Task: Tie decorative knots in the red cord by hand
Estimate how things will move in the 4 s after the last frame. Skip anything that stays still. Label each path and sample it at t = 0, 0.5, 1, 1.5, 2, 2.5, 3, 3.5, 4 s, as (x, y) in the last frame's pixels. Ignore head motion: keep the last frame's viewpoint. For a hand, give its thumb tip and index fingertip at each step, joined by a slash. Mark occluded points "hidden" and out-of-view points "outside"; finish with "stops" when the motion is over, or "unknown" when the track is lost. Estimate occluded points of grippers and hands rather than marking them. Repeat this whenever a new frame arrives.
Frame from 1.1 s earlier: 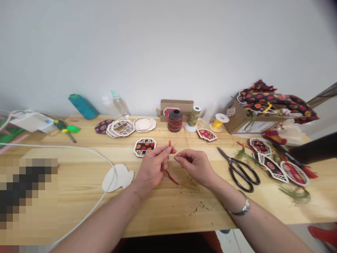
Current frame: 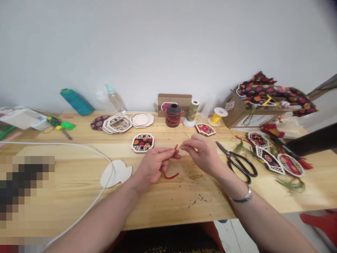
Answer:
left hand: (177, 149)/(180, 151) (180, 150)/(181, 152) (179, 151)/(178, 154) (182, 157)/(183, 159) (182, 161)/(182, 166) (180, 154)/(181, 157) (179, 150)/(178, 156) (179, 152)/(179, 158) (176, 145)/(181, 152)
right hand: (183, 145)/(181, 147) (184, 144)/(181, 147) (183, 145)/(181, 147) (181, 150)/(178, 153) (180, 153)/(178, 157) (179, 150)/(178, 150) (178, 152)/(176, 150) (178, 151)/(178, 152) (179, 149)/(179, 153)

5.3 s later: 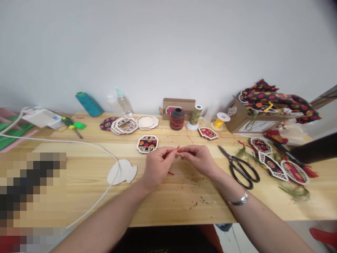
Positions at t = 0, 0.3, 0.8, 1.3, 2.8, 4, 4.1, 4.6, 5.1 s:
right hand: (179, 154)/(175, 154) (179, 153)/(175, 157) (180, 156)/(175, 160) (179, 158)/(176, 161) (181, 152)/(178, 153) (177, 153)/(176, 157) (177, 153)/(176, 156) (177, 155)/(178, 158) (180, 150)/(181, 152)

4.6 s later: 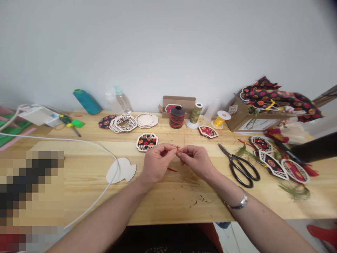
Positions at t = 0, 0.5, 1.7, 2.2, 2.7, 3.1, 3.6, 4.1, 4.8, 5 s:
left hand: (176, 149)/(177, 150) (179, 151)/(180, 152) (181, 152)/(182, 156) (177, 148)/(177, 153) (177, 148)/(177, 152) (177, 150)/(177, 154) (184, 156)/(184, 161) (178, 147)/(179, 147) (176, 146)/(178, 147) (176, 146)/(176, 148)
right hand: (177, 153)/(178, 157) (180, 149)/(181, 150) (181, 149)/(182, 153) (179, 150)/(178, 156) (178, 155)/(173, 155) (180, 156)/(174, 160) (185, 154)/(181, 157) (181, 151)/(179, 156) (179, 157)/(175, 158) (178, 161)/(175, 165)

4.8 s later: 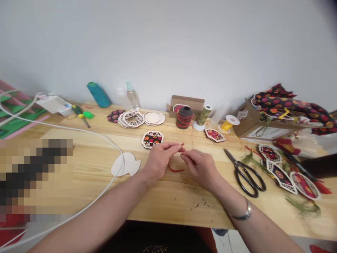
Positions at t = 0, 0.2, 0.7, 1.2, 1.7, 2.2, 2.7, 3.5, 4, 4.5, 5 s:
red cord with thin gold thread: (173, 169) (173, 171) (174, 174) (175, 171) (173, 167) (173, 168) (174, 172) (176, 175) (175, 175) (175, 175) (176, 171)
left hand: (182, 146)/(184, 147) (183, 146)/(182, 148) (187, 152)/(188, 155) (187, 150)/(187, 153) (179, 142)/(179, 145) (180, 145)/(180, 147) (188, 157)/(189, 161) (188, 153)/(187, 154) (189, 156)/(189, 159) (190, 156)/(190, 160) (188, 155)/(189, 162)
right hand: (184, 157)/(180, 158) (183, 161)/(179, 165) (189, 150)/(188, 153) (187, 149)/(180, 145) (183, 159)/(175, 158) (185, 163)/(178, 164) (189, 153)/(184, 155) (187, 157)/(190, 150) (189, 151)/(191, 156) stops

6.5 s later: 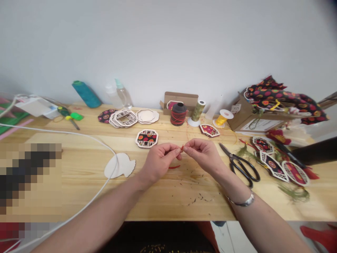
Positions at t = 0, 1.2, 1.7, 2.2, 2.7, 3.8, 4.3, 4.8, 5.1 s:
left hand: (182, 150)/(182, 156) (181, 149)/(182, 156) (182, 149)/(181, 158) (182, 148)/(182, 156) (179, 146)/(179, 155) (177, 146)/(176, 152) (181, 151)/(181, 157) stops
right hand: (182, 148)/(184, 152) (185, 150)/(181, 150) (187, 151)/(182, 151) (186, 149)/(183, 149) (185, 152)/(182, 155) (185, 148)/(179, 149) (202, 138)/(196, 136) (181, 147)/(184, 151) (182, 146)/(185, 150)

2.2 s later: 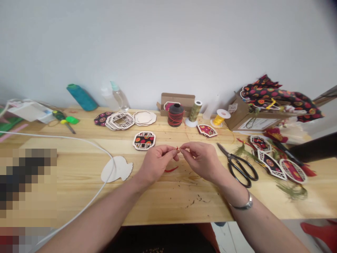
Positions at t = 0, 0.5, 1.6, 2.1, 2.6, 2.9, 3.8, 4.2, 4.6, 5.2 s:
left hand: (179, 150)/(179, 157) (177, 148)/(177, 156) (174, 147)/(174, 153) (178, 152)/(178, 159) (180, 154)/(181, 159) (180, 154)/(180, 160) (174, 148)/(174, 154) (174, 148)/(174, 154) (183, 158)/(181, 165) (176, 147)/(176, 154)
right hand: (184, 150)/(181, 150) (182, 154)/(180, 157) (182, 149)/(176, 150) (199, 139)/(193, 137) (178, 149)/(181, 153) (179, 148)/(182, 152) (177, 155)/(173, 160) (179, 154)/(177, 157) (183, 150)/(181, 154) (180, 155)/(175, 159)

